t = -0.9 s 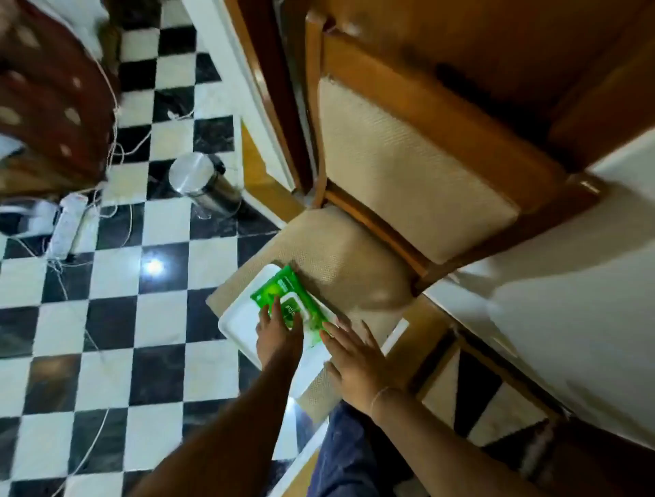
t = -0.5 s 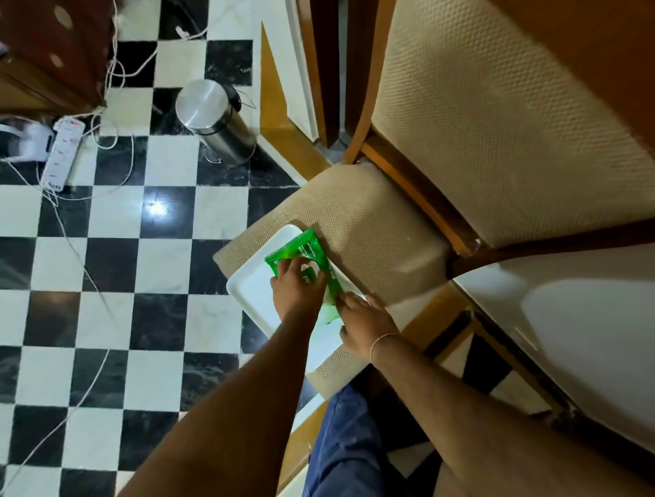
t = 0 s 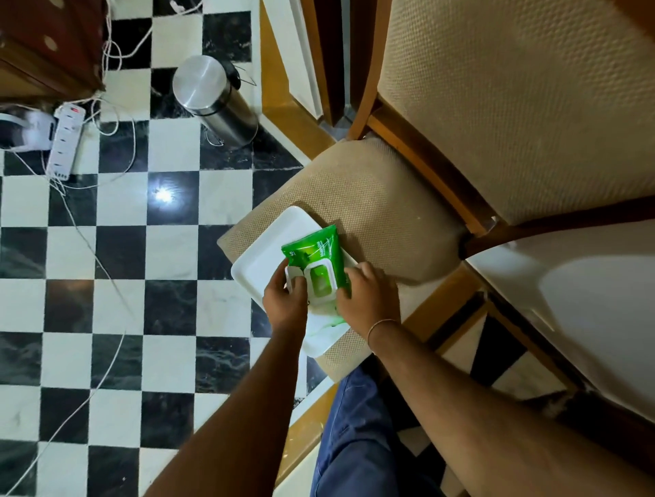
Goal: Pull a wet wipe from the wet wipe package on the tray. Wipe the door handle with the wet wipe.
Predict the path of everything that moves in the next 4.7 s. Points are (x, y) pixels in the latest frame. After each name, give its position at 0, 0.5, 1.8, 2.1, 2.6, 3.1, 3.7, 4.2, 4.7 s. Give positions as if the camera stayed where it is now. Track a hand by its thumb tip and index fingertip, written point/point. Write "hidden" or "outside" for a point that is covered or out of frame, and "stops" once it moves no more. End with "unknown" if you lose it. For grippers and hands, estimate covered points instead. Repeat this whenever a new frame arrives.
left hand: (299, 281)/(301, 266) (293, 281)/(306, 281) outside unknown
right hand: (344, 288)/(348, 279) (338, 285)/(336, 286) outside unknown

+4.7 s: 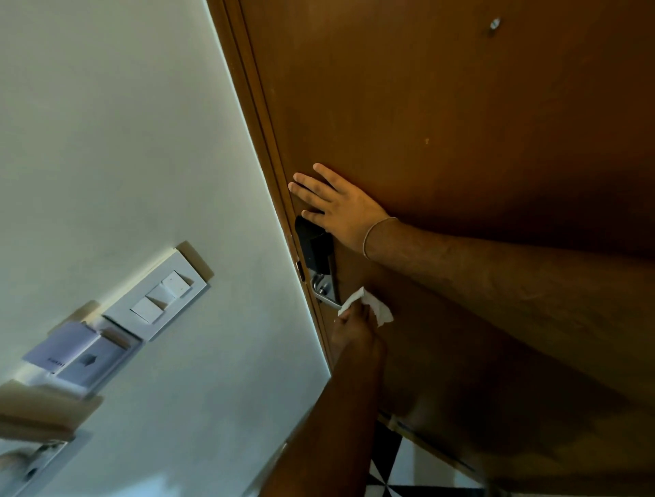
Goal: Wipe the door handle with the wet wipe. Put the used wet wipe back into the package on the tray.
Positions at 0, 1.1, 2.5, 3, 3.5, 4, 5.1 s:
white wet wipe: (367, 303) (321, 296) outside outside outside hidden hidden
left hand: (358, 306)/(354, 308) (315, 292)/(319, 287) outside outside outside outside outside
right hand: (338, 223)/(300, 207) (337, 227)/(304, 217) outside outside outside outside outside

